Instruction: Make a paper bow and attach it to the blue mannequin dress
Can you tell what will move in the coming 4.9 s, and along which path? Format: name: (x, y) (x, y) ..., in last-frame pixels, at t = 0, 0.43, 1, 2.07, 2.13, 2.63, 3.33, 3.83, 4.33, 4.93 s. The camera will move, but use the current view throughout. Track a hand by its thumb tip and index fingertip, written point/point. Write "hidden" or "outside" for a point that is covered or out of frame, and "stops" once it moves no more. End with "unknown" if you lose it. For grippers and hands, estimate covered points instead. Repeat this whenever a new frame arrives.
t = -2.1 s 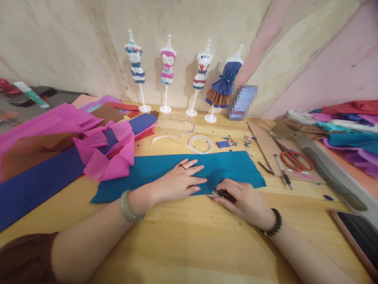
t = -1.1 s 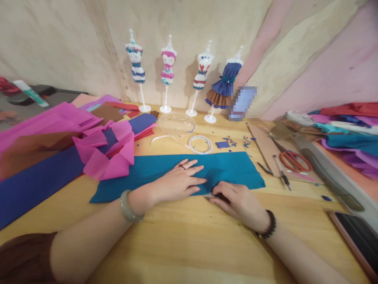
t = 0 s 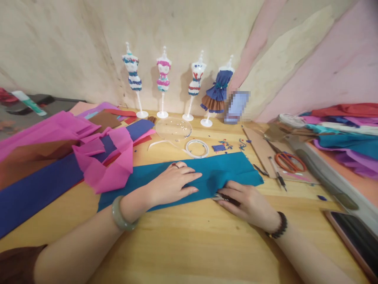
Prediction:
left hand: (198, 190)/(202, 177) (197, 194)/(203, 181) (195, 194)/(202, 189) stops
right hand: (220, 200)/(217, 196) (225, 197)/(223, 195) (218, 200)/(219, 197) (216, 203)/(217, 200) (216, 203)/(217, 200) (218, 202)/(219, 200) (218, 203)/(219, 201) (213, 203)/(215, 201) stops

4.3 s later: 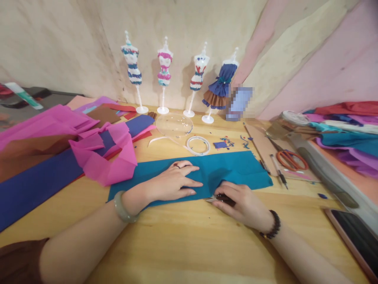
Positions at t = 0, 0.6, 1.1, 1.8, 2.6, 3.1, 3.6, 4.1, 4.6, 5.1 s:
teal crepe paper sheet: (198, 175) (199, 175) (199, 175) (199, 175) (200, 176) (200, 175) (201, 176) (204, 171) (211, 176) (210, 176)
small black thread snips: (221, 198) (222, 198) (224, 197) (216, 199) (215, 199) (215, 200) (214, 200) (219, 199) (235, 197) (237, 201)
left hand: (194, 193)/(202, 188) (195, 194)/(202, 188) (194, 193)/(202, 188) (194, 191)/(202, 187) (196, 192)/(203, 188) (196, 193)/(204, 188) (197, 193)/(204, 188) (198, 192)/(208, 178) (200, 202)/(202, 182) (197, 196)/(196, 189)
right hand: (214, 201)/(215, 199) (214, 200)/(216, 199) (217, 199)/(218, 197) (210, 201)/(212, 199) (208, 202)/(210, 199) (209, 201)/(211, 200) (208, 203)/(210, 200) (212, 203)/(212, 198) (226, 198)/(227, 197) (227, 204)/(231, 201)

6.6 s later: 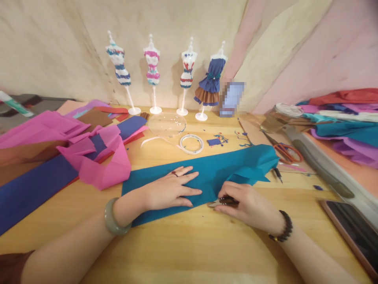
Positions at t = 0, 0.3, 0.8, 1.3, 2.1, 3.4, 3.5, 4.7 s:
small black thread snips: (225, 201) (225, 201) (224, 202) (230, 200) (219, 203) (215, 205) (214, 205) (209, 207)
right hand: (216, 206)/(222, 202) (215, 206)/(221, 203) (214, 206)/(219, 203) (220, 203)/(225, 201) (210, 207)/(215, 204) (205, 210)/(211, 206) (204, 210)/(210, 206) (200, 211)/(207, 207)

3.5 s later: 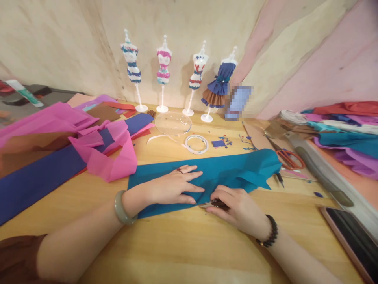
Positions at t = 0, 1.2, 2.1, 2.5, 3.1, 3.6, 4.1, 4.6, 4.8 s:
small black thread snips: (217, 204) (212, 205) (226, 204) (232, 182) (241, 175) (243, 175) (226, 198) stops
left hand: (194, 204)/(204, 193) (196, 202)/(203, 193) (191, 191)/(199, 183) (191, 189)/(200, 173) (194, 183)/(189, 186) (194, 187)/(195, 175) (192, 185)/(197, 176) stops
right hand: (207, 208)/(213, 204) (204, 208)/(209, 206) (216, 210)/(216, 197) (225, 181)/(221, 169) (233, 173)/(230, 173) (235, 172)/(233, 172) (218, 203)/(221, 198) stops

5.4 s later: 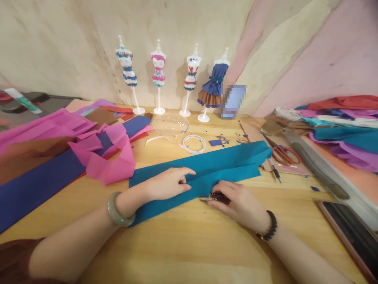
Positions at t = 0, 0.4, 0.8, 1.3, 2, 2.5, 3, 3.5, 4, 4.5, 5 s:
teal crepe paper sheet: (203, 175) (203, 173) (203, 172) (204, 171) (204, 171) (205, 172) (205, 172) (205, 171) (206, 171) (211, 172) (211, 171)
small black thread snips: (216, 197) (214, 198) (213, 199) (212, 198) (209, 198) (209, 199) (209, 200) (209, 200) (214, 198) (226, 191) (223, 194)
left hand: (191, 187)/(197, 175) (190, 190)/(199, 173) (189, 193)/(191, 182) (190, 194)/(196, 193) (190, 194)/(196, 193) (191, 195)/(197, 194) (192, 195)/(197, 193) (193, 196)/(198, 194) (192, 190)/(200, 188) (193, 205)/(199, 194) (192, 205)/(198, 196)
right hand: (208, 201)/(213, 198) (207, 201)/(211, 199) (205, 201)/(210, 199) (204, 201)/(208, 198) (202, 202)/(206, 199) (201, 203)/(205, 199) (201, 204)/(205, 200) (201, 204)/(205, 201) (207, 201)/(209, 198) (221, 194)/(222, 191) (215, 198)/(217, 193)

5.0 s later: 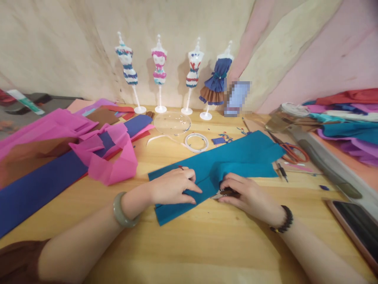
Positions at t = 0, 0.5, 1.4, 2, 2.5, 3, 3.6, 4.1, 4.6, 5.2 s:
small black thread snips: (227, 193) (227, 192) (224, 195) (222, 198) (223, 199) (222, 198) (218, 201) (216, 202) stops
right hand: (219, 198)/(220, 192) (219, 197)/(221, 193) (216, 201)/(219, 195) (214, 204)/(217, 197) (214, 205)/(217, 198) (214, 205)/(217, 199) (210, 208)/(214, 201) (206, 209)/(211, 202) stops

